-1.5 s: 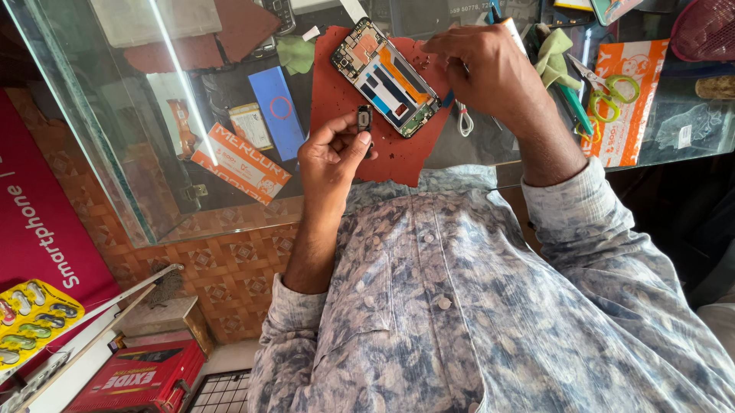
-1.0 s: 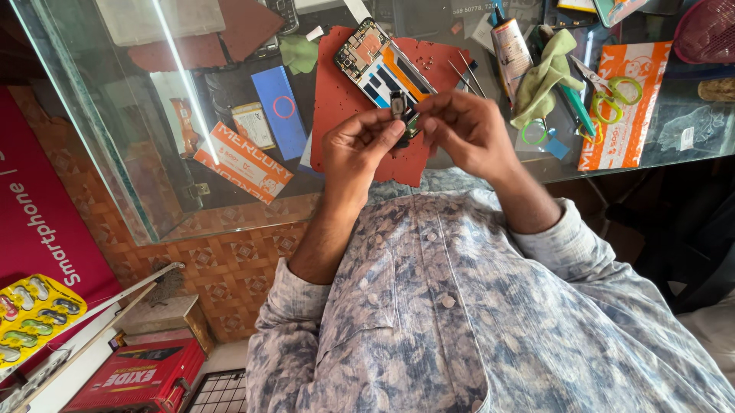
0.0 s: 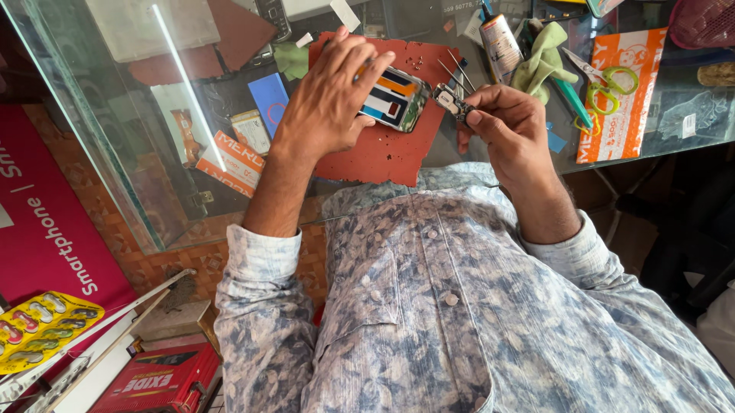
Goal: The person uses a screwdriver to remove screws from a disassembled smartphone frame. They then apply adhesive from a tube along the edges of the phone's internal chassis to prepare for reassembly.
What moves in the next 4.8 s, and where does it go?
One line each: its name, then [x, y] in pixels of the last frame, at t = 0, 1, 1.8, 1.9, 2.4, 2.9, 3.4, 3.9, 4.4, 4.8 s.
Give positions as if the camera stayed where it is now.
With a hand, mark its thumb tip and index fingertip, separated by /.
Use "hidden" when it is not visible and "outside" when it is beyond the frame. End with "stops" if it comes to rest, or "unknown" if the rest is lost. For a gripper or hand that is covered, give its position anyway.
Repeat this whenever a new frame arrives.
disassembled smartphone frame: [377, 92] [371, 138] [389, 171] [391, 175] [393, 182] [391, 183] [395, 191] [408, 197] [410, 194] [411, 200]
small black speaker module: [452, 103] [441, 105] [446, 111] [428, 129] [416, 138] [409, 137] [415, 148] [427, 170] [426, 168] [421, 177]
left hand: [366, 116]/[386, 50] [385, 125]/[354, 78] [383, 133]/[387, 99] [388, 134]/[394, 101] [391, 143]/[396, 113] [392, 148]/[398, 112] [401, 158]/[407, 128] [404, 172]/[411, 154] [413, 178]/[413, 151] [424, 184]/[415, 177]
right hand: [473, 114]/[468, 108] [443, 107]/[443, 98] [465, 117]/[466, 109] [444, 134]/[451, 129] [434, 148]/[434, 152] [426, 147]/[419, 145] [434, 165]/[426, 157] [453, 182]/[450, 165] [453, 188]/[458, 176] [452, 190]/[462, 184]

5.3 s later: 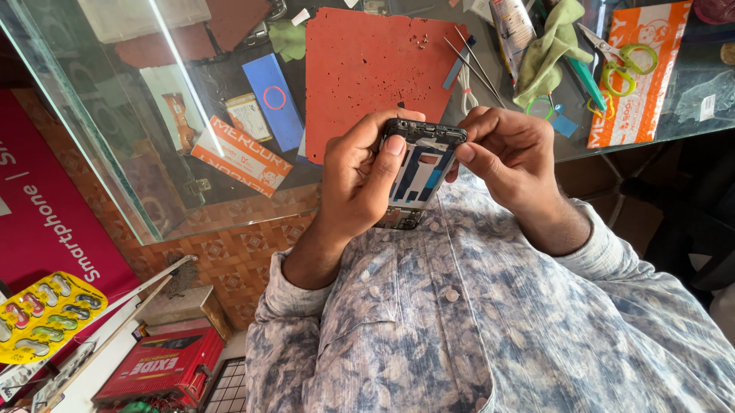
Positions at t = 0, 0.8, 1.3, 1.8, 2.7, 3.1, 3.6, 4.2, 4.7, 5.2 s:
disassembled smartphone frame: [416, 172] [378, 138] [348, 124] [343, 118] [350, 116] [349, 118] [355, 113] [355, 119] stops
small black speaker module: [427, 133] [404, 106] [392, 106] [392, 103] stops
green cleaning cloth: [549, 50] [549, 50] [549, 50] [549, 50] [541, 31] [596, 37] [602, 42] stops
orange precision screwdriver: hidden hidden hidden hidden hidden [531, 63] [546, 52] [558, 60] [452, 80] [425, 88]
left hand: [397, 137]/[417, 119] [382, 88]/[394, 77] [381, 89]/[384, 67] [383, 83]/[380, 76] [388, 103]/[387, 73] [399, 115]/[388, 77] [390, 110]/[391, 73] [410, 120]/[390, 83] [402, 115]/[389, 81] [407, 118]/[390, 86]
right hand: [464, 147]/[463, 147] [419, 127]/[423, 129] [577, 68]/[579, 72] [550, 88]/[547, 81] [545, 68]/[565, 51] [629, 49]/[627, 38] [556, 81]/[561, 67] [519, 78]/[605, 31] [440, 101]/[480, 59] [417, 100]/[444, 85]

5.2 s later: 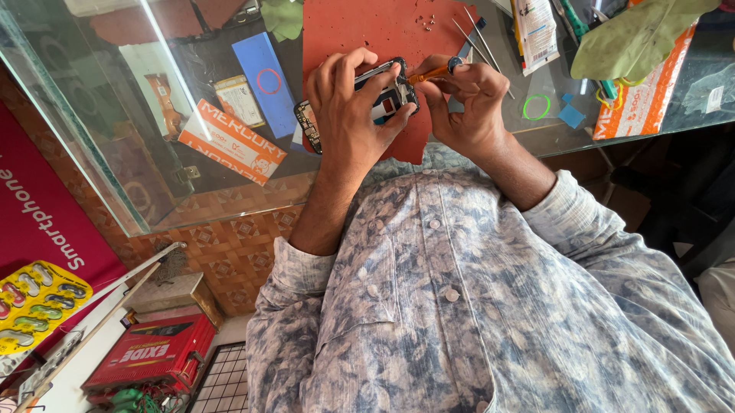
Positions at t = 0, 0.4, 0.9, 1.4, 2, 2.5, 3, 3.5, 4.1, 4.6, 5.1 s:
disassembled smartphone frame: [356, 107] [354, 104] [358, 102] [378, 90] [365, 93] [330, 94] [341, 105] stops
small black speaker module: [404, 88] hidden hidden hidden hidden hidden [383, 89] stops
orange precision screwdriver: [436, 73] [412, 88] [418, 82] [448, 65] [419, 71] [399, 52] [516, 68] [504, 69] [451, 129] [440, 139] [415, 114]
left hand: [413, 105]/[396, 70] [404, 108]/[394, 71] [406, 104]/[399, 66] [431, 90]/[423, 54] [419, 92]/[410, 61] [376, 94]/[365, 64] [408, 22]/[404, 15] [389, 23]/[384, 19] [395, 132]/[361, 117] [399, 135]/[366, 120] [386, 119]/[382, 97]
right hand: [425, 86]/[458, 71] [401, 95]/[422, 83] [393, 82]/[425, 74] [427, 67]/[450, 54] [407, 83]/[441, 73] [380, 61]/[414, 43] [483, 61]/[559, 58] [478, 73]/[544, 59] [436, 131]/[492, 122] [424, 141]/[471, 141] [419, 117]/[428, 112]

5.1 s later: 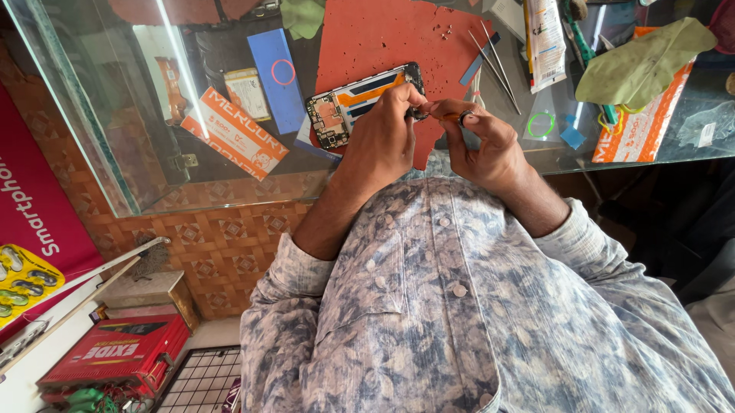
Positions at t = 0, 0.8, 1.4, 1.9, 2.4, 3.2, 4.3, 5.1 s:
orange precision screwdriver: [448, 116] [448, 114] [449, 111] [446, 114] [446, 114] [562, 73] [496, 125] [485, 119]
left hand: [412, 122]/[413, 100] [425, 111]/[414, 75] [431, 108]/[416, 70] [433, 106]/[417, 70] [429, 103]/[417, 72] [448, 29]/[446, 21] [429, 118]/[405, 110] [427, 118]/[394, 114]
right hand: [447, 122]/[464, 114] [433, 114]/[467, 109] [425, 113]/[465, 105] [423, 116]/[460, 117] [440, 121]/[470, 117] [530, 75]/[608, 67] [464, 126]/[536, 128] [462, 125]/[529, 123]

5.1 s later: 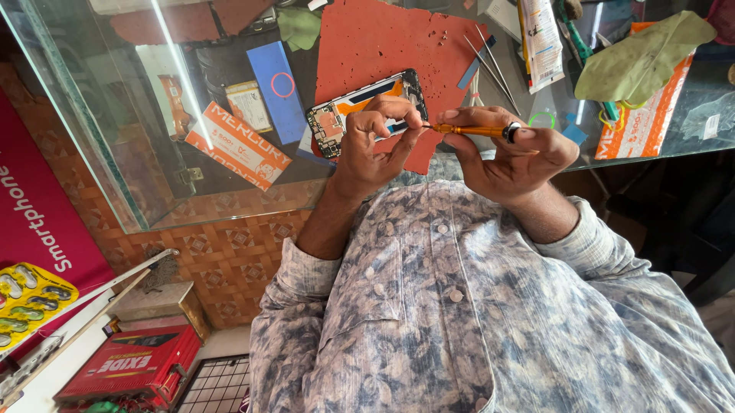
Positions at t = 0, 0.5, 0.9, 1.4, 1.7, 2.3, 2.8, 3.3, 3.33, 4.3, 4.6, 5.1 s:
small black speaker module: [415, 91] [412, 101] [410, 108] [408, 110] [411, 112] hidden hidden hidden hidden hidden hidden [411, 91]
orange precision screwdriver: [473, 130] [440, 107] [414, 75] [412, 74] [413, 74] [398, 81] [401, 84] [404, 79] [406, 76] [581, 77] [557, 79] [479, 125]
left hand: [419, 129]/[385, 127] [414, 109]/[382, 104] [387, 100]/[378, 66] [391, 100]/[378, 69] [426, 139]/[387, 91] [414, 135]/[400, 103] [417, 131]/[401, 97] [416, 129]/[406, 93] [415, 129]/[406, 92] [441, 36]/[436, 40] [436, 38]/[427, 36] [404, 121]/[381, 112]
right hand: [451, 135]/[514, 133] [437, 113]/[469, 108] [417, 81]/[427, 67] [404, 84]/[428, 77] [389, 84]/[418, 72] [392, 90]/[410, 78] [402, 95]/[422, 91] [398, 87]/[413, 90] [402, 88]/[413, 89] [544, 72]/[642, 77] [525, 82]/[622, 70] [460, 131]/[533, 121]

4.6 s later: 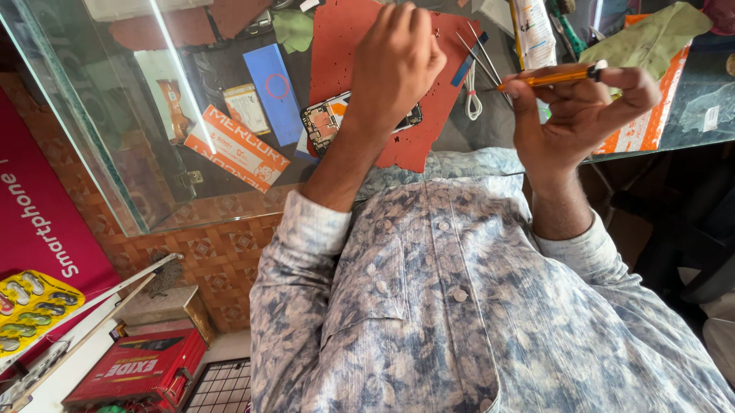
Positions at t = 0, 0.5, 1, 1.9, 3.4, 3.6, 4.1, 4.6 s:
orange precision screwdriver: [549, 78] [471, 126] [554, 81] [491, 134] [432, 125] [436, 122] [437, 123] [426, 127]
left hand: [429, 39]/[419, 38] [398, 123]/[375, 114] [429, 144]/[433, 138] [403, 139]/[392, 129] [409, 131]/[385, 116] [411, 128]/[387, 111] [408, 131]/[386, 125] [400, 133]/[389, 115]
right hand: [518, 81]/[613, 68] [453, 132]/[524, 122] [526, 83]/[613, 76] [468, 140]/[541, 128] [430, 128]/[452, 126] [429, 127]/[458, 122] [431, 131]/[464, 122] [425, 131]/[438, 124]

